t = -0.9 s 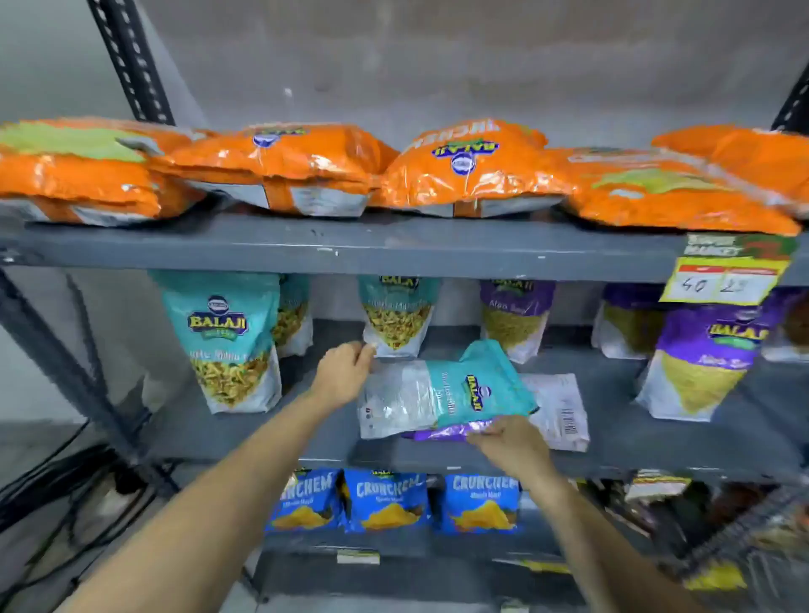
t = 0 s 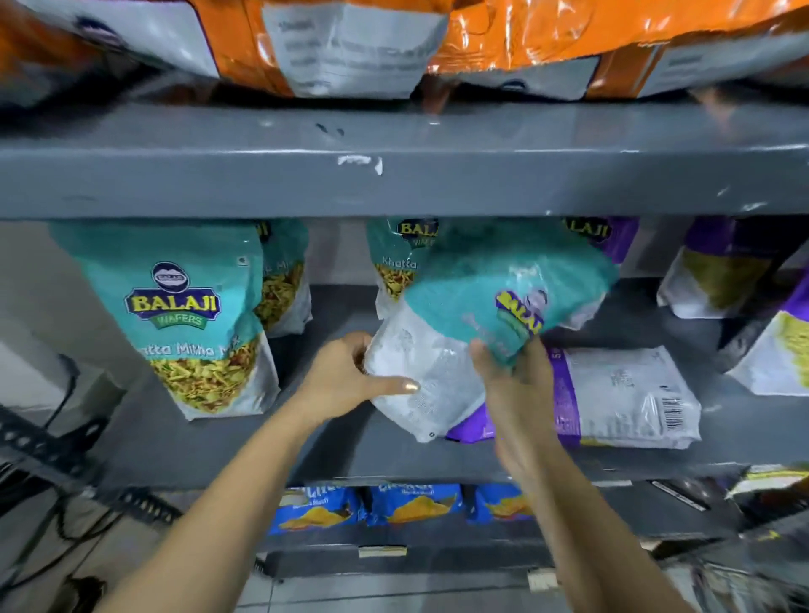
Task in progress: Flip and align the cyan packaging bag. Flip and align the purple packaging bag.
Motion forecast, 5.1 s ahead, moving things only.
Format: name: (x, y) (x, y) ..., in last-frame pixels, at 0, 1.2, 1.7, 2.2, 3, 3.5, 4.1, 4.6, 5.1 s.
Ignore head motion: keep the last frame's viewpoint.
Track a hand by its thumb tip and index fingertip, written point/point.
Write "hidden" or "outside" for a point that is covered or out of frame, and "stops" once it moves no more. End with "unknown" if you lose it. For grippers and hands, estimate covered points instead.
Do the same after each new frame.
cyan Balaji Khatta Mitha bag: (478, 322) (406, 315) (419, 315) (414, 311) (424, 309) stops
purple Balaji Aloo Sev bag: (588, 398) (588, 398) (588, 398) (588, 398) (547, 390) (600, 310) (592, 304) (596, 311) (612, 306)
left hand: (415, 389)/(386, 369) (421, 437)/(403, 355) (356, 393)/(363, 384) (377, 264)/(352, 242) (580, 409)/(583, 420) (597, 343)/(589, 334) (566, 371)/(560, 400) (659, 448)/(580, 377) (572, 398)/(586, 383)
right hand: (474, 349)/(488, 319) (425, 380)/(445, 334) (415, 390)/(432, 345) (472, 232)/(477, 230) (595, 367)/(598, 371) (639, 359)/(641, 342) (677, 311)/(646, 324) (629, 369)/(621, 345) (648, 385)/(623, 345)

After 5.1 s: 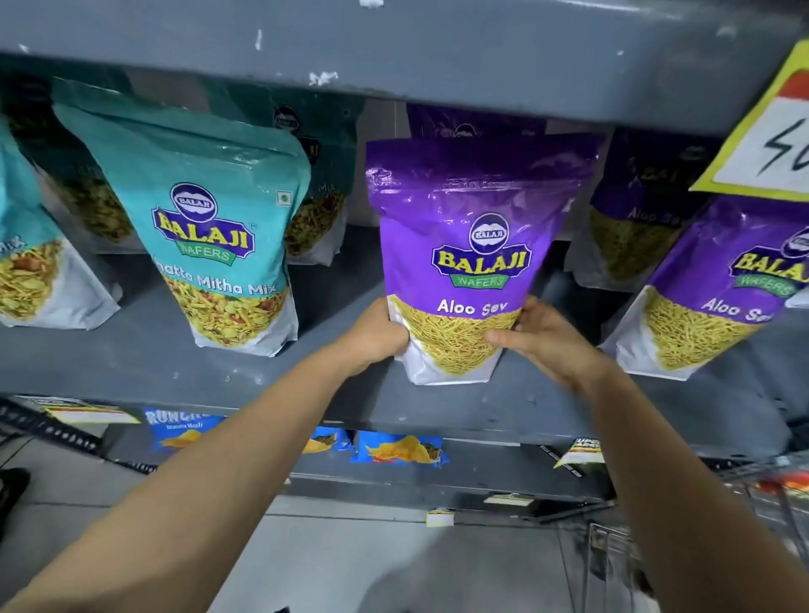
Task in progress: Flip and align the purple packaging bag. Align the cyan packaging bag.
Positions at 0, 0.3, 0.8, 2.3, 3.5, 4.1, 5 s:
cyan Balaji Khatta Mitha bag: (205, 230) (205, 230) (205, 230) (205, 230) (225, 236) (238, 274) (258, 276)
purple Balaji Aloo Sev bag: (470, 259) (473, 261) (476, 266) (460, 292) stops
purple Balaji Aloo Sev bag: (718, 291) (718, 291) (718, 291) (769, 326) hidden hidden hidden
left hand: (400, 351)/(422, 338) (441, 234)/(445, 220) (447, 374)/(424, 325) (655, 408)/(624, 383) (214, 340)/(198, 289) (186, 390)/(185, 326) outside
right hand: (478, 346)/(477, 303) (526, 229)/(522, 212) (482, 379)/(486, 330) (690, 422)/(703, 371) (244, 370)/(287, 303) (259, 393)/(287, 339) (15, 363)/(44, 321)

